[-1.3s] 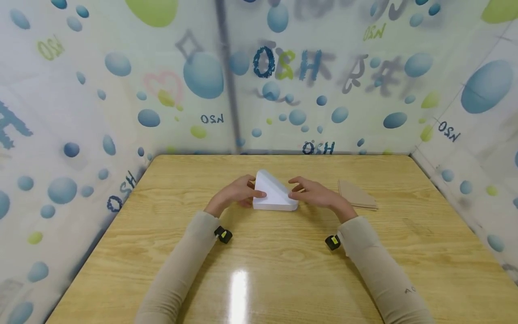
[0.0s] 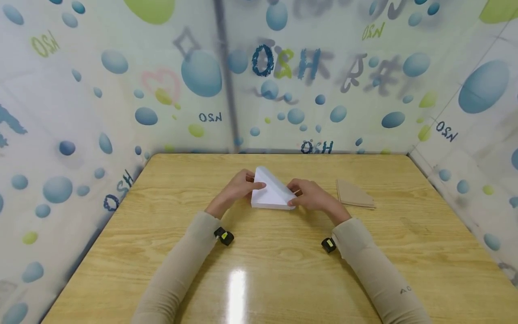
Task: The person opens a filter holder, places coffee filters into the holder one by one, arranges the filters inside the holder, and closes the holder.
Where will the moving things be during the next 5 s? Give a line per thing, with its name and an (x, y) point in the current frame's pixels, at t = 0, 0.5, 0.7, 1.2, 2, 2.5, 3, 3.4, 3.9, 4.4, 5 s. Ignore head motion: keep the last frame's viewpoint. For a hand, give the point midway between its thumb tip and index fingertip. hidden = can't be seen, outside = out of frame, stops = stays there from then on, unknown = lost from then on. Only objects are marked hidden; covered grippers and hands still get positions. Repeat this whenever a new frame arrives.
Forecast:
left hand: (258, 184) (253, 178) (251, 177) (255, 179) (257, 193) (257, 198) stops
right hand: (282, 196) (282, 197) (282, 197) (281, 196) (281, 200) (281, 202) (281, 202) (278, 200) (270, 194) stops

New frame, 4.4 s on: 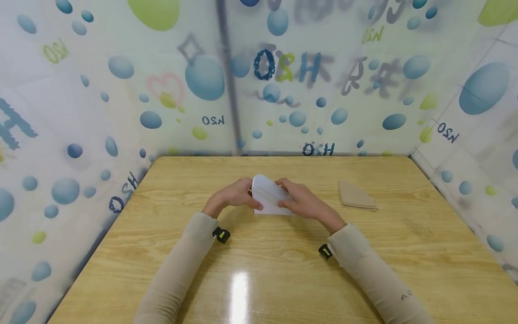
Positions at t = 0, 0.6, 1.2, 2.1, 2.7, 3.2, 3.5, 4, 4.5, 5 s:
right hand: (272, 194) (273, 193) (275, 191) (280, 188) (282, 188) (284, 189) (285, 188) (286, 188) stops

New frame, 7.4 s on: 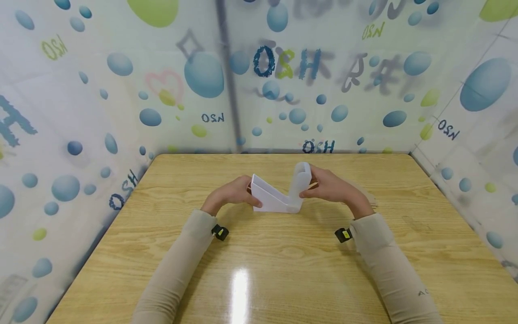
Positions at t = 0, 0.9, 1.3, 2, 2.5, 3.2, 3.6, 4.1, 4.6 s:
right hand: (294, 187) (300, 183) (303, 182) (307, 183) (310, 184) (312, 185) stops

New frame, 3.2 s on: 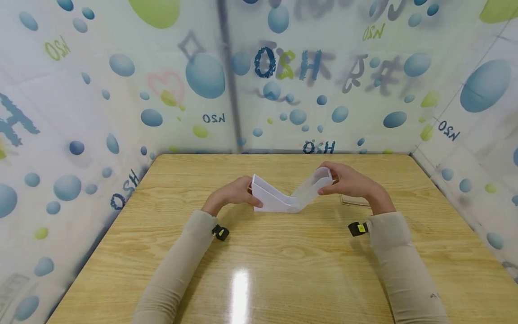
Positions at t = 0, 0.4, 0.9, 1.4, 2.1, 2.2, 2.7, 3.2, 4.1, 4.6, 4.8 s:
right hand: (313, 185) (314, 185) (315, 185) (317, 185) (320, 186) (319, 186) (319, 186) (325, 176) (346, 174) (352, 178) (354, 182)

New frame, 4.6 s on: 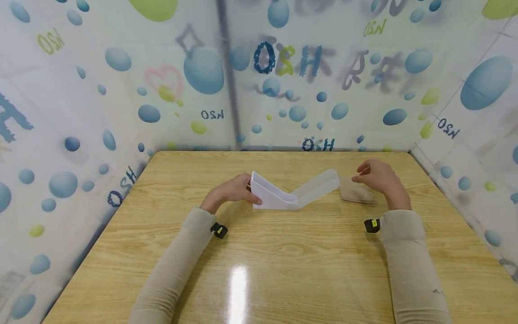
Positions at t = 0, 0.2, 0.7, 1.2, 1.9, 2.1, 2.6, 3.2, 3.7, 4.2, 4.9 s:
brown paper coffee filter: (355, 189) (355, 189) (355, 189) (353, 189) (352, 189) (352, 189) (351, 188) (353, 185) (351, 178) (349, 171) (347, 162)
right hand: (351, 176) (354, 180) (355, 186) (357, 189) (356, 189) (355, 188) (356, 186) (359, 179) (359, 173) (356, 168) (357, 160)

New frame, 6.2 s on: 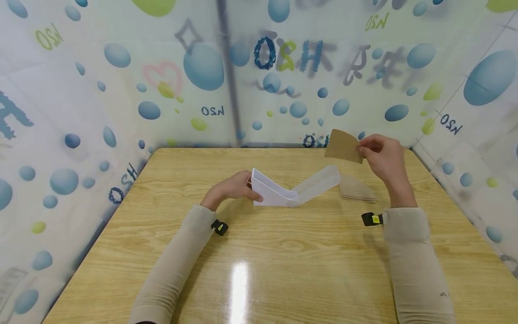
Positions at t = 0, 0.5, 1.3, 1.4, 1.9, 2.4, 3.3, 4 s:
brown paper coffee filter: (343, 148) (337, 147) (328, 148) (327, 148) (322, 148) (317, 150) (305, 155) (294, 163)
right hand: (355, 147) (348, 146) (339, 146) (339, 146) (334, 146) (328, 147) (316, 152) (305, 159)

